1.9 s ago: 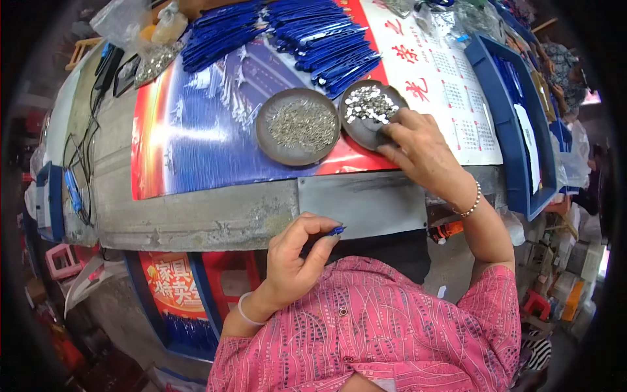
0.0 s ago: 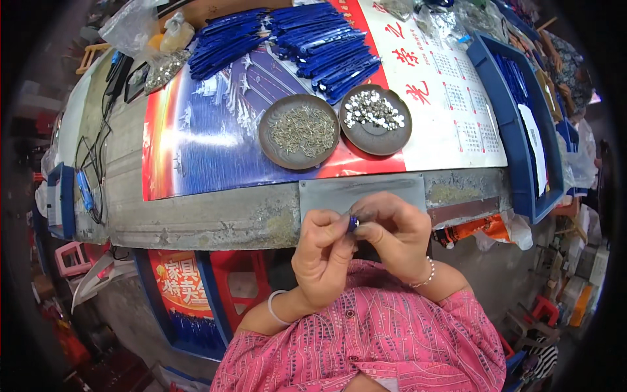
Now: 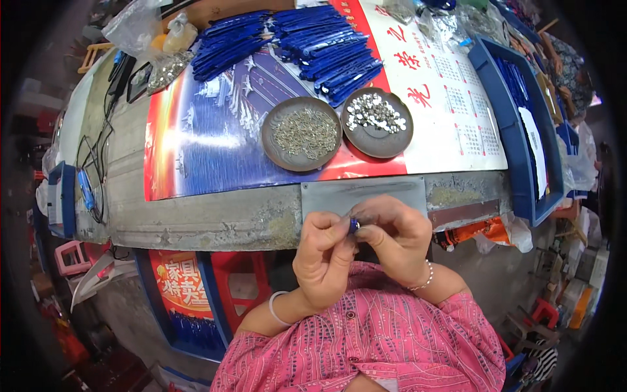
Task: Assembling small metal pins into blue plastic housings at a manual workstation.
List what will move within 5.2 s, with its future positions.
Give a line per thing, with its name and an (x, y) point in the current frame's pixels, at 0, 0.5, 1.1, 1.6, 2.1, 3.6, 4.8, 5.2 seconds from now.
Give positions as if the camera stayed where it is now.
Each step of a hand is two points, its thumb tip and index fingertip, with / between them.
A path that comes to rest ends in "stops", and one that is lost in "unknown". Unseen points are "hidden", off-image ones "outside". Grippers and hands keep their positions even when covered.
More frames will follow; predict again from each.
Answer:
blue plastic strip housing: (353, 225) (355, 224) (364, 237) (344, 238) (349, 238) hidden hidden hidden
left hand: (349, 241)/(345, 226) (350, 243)/(350, 227) (361, 253)/(365, 238) (340, 254)/(331, 244) (348, 255)/(337, 248) (332, 209)/(346, 197) (372, 237)/(380, 212) (380, 242)/(387, 221)
right hand: (356, 233)/(362, 221) (347, 231)/(359, 224) (376, 210)/(405, 170) (361, 226)/(392, 180) (348, 238)/(364, 240) (433, 211)/(431, 213) (383, 218)/(389, 214) (390, 227)/(394, 219)

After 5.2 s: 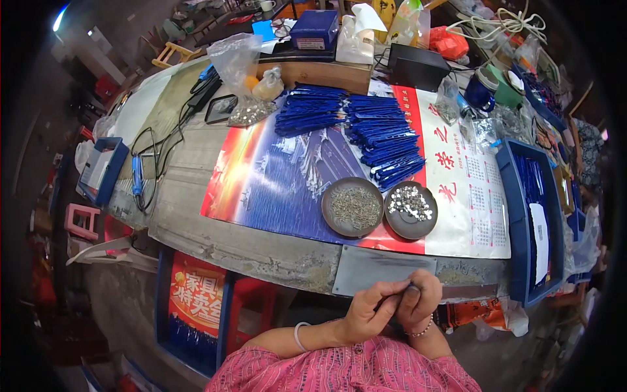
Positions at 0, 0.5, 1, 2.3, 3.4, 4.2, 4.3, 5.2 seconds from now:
blue plastic strip housing: hidden hidden (397, 282) (383, 286) (383, 290) (378, 290) (379, 290) (196, 339)
left hand: (394, 299)/(403, 283) (393, 295)/(400, 277) (382, 297)/(386, 278) (376, 301)/(378, 286) (370, 302)/(373, 292) (368, 301)/(371, 285) (368, 301)/(370, 285) (196, 338)/(194, 336)
right hand: (405, 287)/(408, 283) (405, 280)/(422, 276) (388, 284)/(394, 281) (382, 289)/(390, 287) (381, 293)/(387, 290) (385, 290)/(384, 291) (383, 290)/(384, 290) (371, 292)/(368, 287)

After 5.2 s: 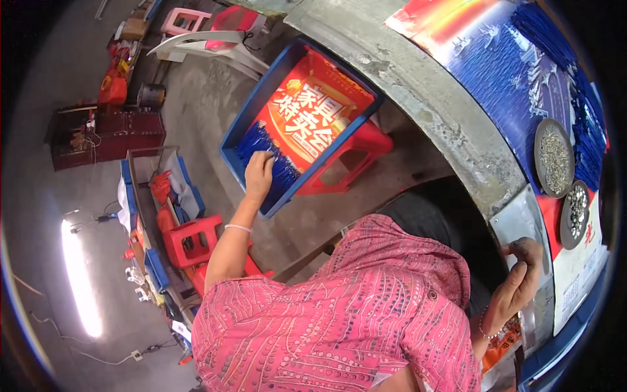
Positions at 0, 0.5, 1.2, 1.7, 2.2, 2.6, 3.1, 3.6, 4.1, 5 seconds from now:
blue plastic strip housing: hidden hidden hidden hidden hidden hidden hidden hidden (568, 60) (495, 215)
left hand: (273, 158)/(272, 155) (282, 111)/(285, 104) outside outside outside outside (525, 74)/(534, 75) (565, 77)/(571, 75) (567, 68)/(568, 62) (488, 218)/(499, 208)
right hand: (526, 261)/(518, 249) (528, 252)/(524, 250) (518, 265)/(522, 262) (520, 263)/(524, 261) (521, 260)/(524, 258) (519, 258)/(525, 256) (520, 252)/(532, 251) (518, 247)/(529, 248) (518, 248)/(529, 248) (554, 168)/(556, 162)

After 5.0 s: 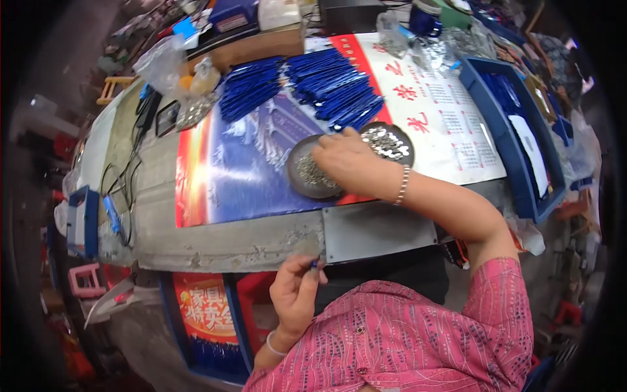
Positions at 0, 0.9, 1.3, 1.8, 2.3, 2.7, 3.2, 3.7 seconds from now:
blue plastic strip housing: (315, 264) (328, 264) (328, 265) (356, 265) (369, 267) (375, 273) (301, 256) (364, 252)
left hand: (312, 271)/(311, 258) (323, 269)/(321, 259) (326, 268)/(324, 259) (346, 267)/(344, 259) (362, 273)/(357, 263) (368, 281)/(358, 268) (353, 265)/(356, 252) (352, 259)/(355, 246)
right hand: (332, 162)/(328, 158) (324, 155)/(316, 145) (316, 154)/(306, 148) (352, 215)/(347, 204) (365, 254)/(359, 241) (374, 266)/(366, 256) (368, 270)/(370, 265) (388, 220)/(381, 207)

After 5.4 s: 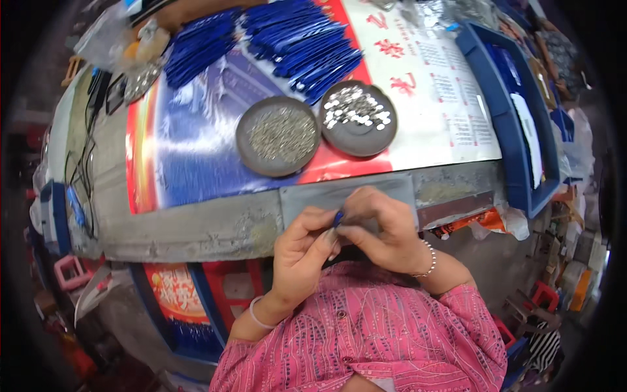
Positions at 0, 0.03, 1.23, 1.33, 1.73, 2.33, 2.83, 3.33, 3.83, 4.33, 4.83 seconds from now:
blue plastic strip housing: (338, 218) (338, 218) (343, 243) (347, 246) (355, 246) (347, 251) (332, 249) (348, 252) (343, 217) (314, 176) (269, 193)
small silver metal cap: hidden hidden hidden hidden hidden (350, 252) (334, 250) (351, 253) hidden hidden hidden
left hand: (335, 236)/(341, 215) (334, 237)/(339, 216) (342, 259)/(337, 249) (349, 262)/(344, 253) (346, 264)/(348, 252) (338, 265)/(335, 258) (327, 264)/(320, 256) (340, 268)/(335, 259) (331, 232)/(337, 215) (375, 191)/(387, 183) (330, 205)/(344, 190)
right hand: (345, 229)/(352, 220) (344, 230)/(353, 220) (341, 248)/(353, 241) (342, 251)/(358, 245) (359, 240)/(363, 221) (349, 232)/(392, 183) (333, 245)/(354, 210) (346, 246)/(366, 242) (428, 195)/(424, 201) (438, 202)/(430, 201) (429, 208)/(425, 203)

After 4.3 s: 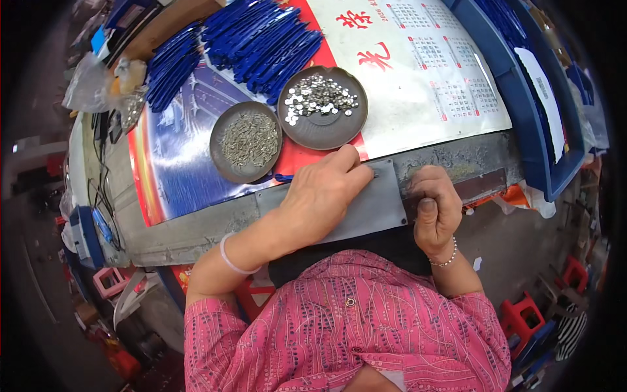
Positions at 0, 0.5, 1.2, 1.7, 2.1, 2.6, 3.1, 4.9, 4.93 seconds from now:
blue plastic strip housing: (285, 177) (242, 201) (326, 211) (332, 227) (333, 222) (325, 237) (328, 242) (322, 241) (322, 239)
small silver metal cap: hidden hidden (334, 209) (332, 219) (331, 227) (329, 237) (332, 242) (324, 243) (324, 242)
left hand: (354, 183)/(365, 174) (307, 203)/(319, 187) (323, 230)/(324, 202) (325, 247)/(319, 224) (332, 247)/(327, 227) (325, 254)/(316, 234) (326, 259)/(316, 241) (316, 258)/(311, 243) (315, 258)/(311, 242)
right hand: (421, 194)/(416, 191) (409, 202)/(409, 194) (345, 222)/(352, 211) (318, 234)/(334, 230) (327, 223)/(339, 213) (339, 218)/(339, 213) (327, 240)/(335, 237) (321, 246)/(324, 241) (322, 245)/(325, 239)

